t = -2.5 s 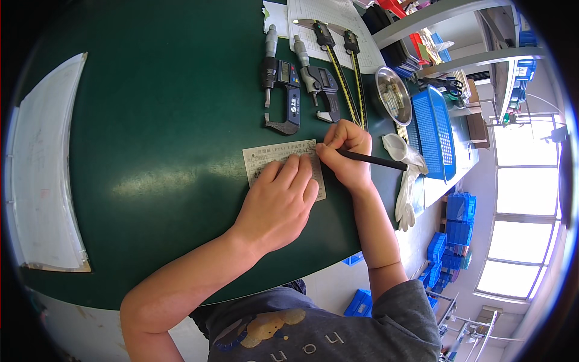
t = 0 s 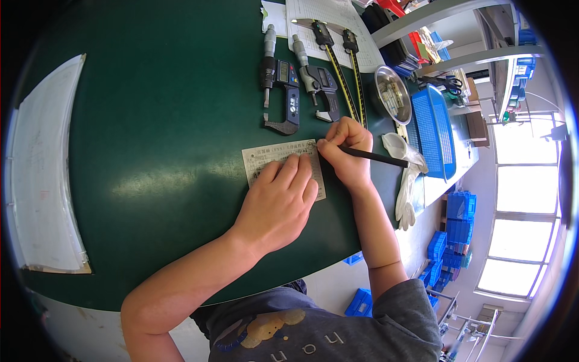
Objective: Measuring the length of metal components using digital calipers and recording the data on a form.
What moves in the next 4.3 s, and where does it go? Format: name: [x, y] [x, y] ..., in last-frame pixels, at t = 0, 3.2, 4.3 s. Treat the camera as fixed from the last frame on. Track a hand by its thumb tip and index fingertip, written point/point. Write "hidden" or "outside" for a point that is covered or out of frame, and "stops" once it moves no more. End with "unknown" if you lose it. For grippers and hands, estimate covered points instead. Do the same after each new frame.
black pen: [361, 154] [362, 154] [373, 140]
left hand: [307, 197]/[302, 181] [307, 198]/[302, 181] [315, 238]/[307, 240]
right hand: [319, 144]/[337, 146] [322, 143]/[340, 147] [365, 109]/[337, 126]

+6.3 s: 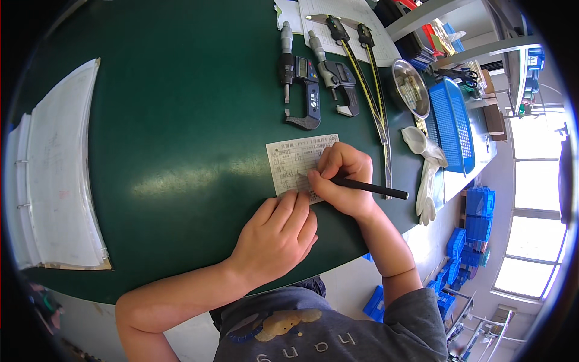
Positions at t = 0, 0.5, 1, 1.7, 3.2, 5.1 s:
black pen: [354, 185] [356, 184] [355, 186] [369, 174] stops
right hand: [311, 175]/[331, 177] [314, 173]/[334, 176] [315, 175]/[334, 177] [325, 166]/[343, 165] [324, 167]/[343, 170] [327, 168]/[347, 171]

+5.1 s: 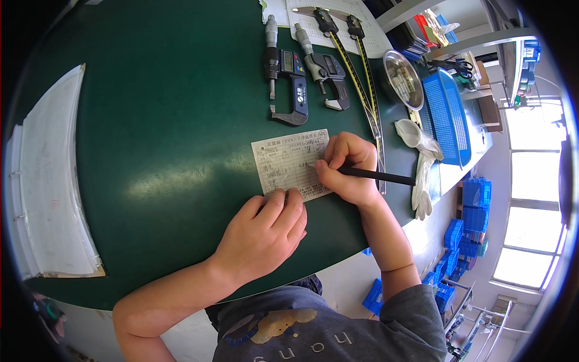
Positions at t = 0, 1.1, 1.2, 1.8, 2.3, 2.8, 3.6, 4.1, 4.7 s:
black pen: [361, 173] [363, 173] [364, 174] [366, 173] [367, 172] [366, 173] [368, 170] [387, 159] [400, 152]
right hand: [317, 165]/[338, 168] [319, 162]/[340, 167] [320, 164]/[341, 167] [321, 161]/[342, 166] [323, 160]/[344, 165] [324, 161]/[345, 167] [326, 159]/[347, 164] [352, 136]/[367, 145] [397, 123]/[371, 134]

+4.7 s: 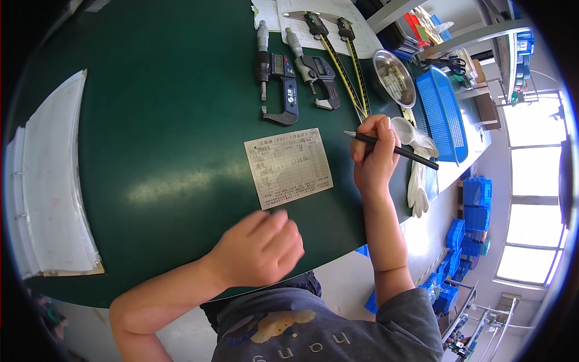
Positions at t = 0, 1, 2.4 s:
black pen: [392, 148] [384, 159] [327, 185]
left hand: [292, 242]/[283, 238] [323, 256]/[307, 246] [270, 191]/[266, 182]
right hand: [387, 118]/[362, 130] [356, 129]/[352, 125] [376, 180]/[345, 187]

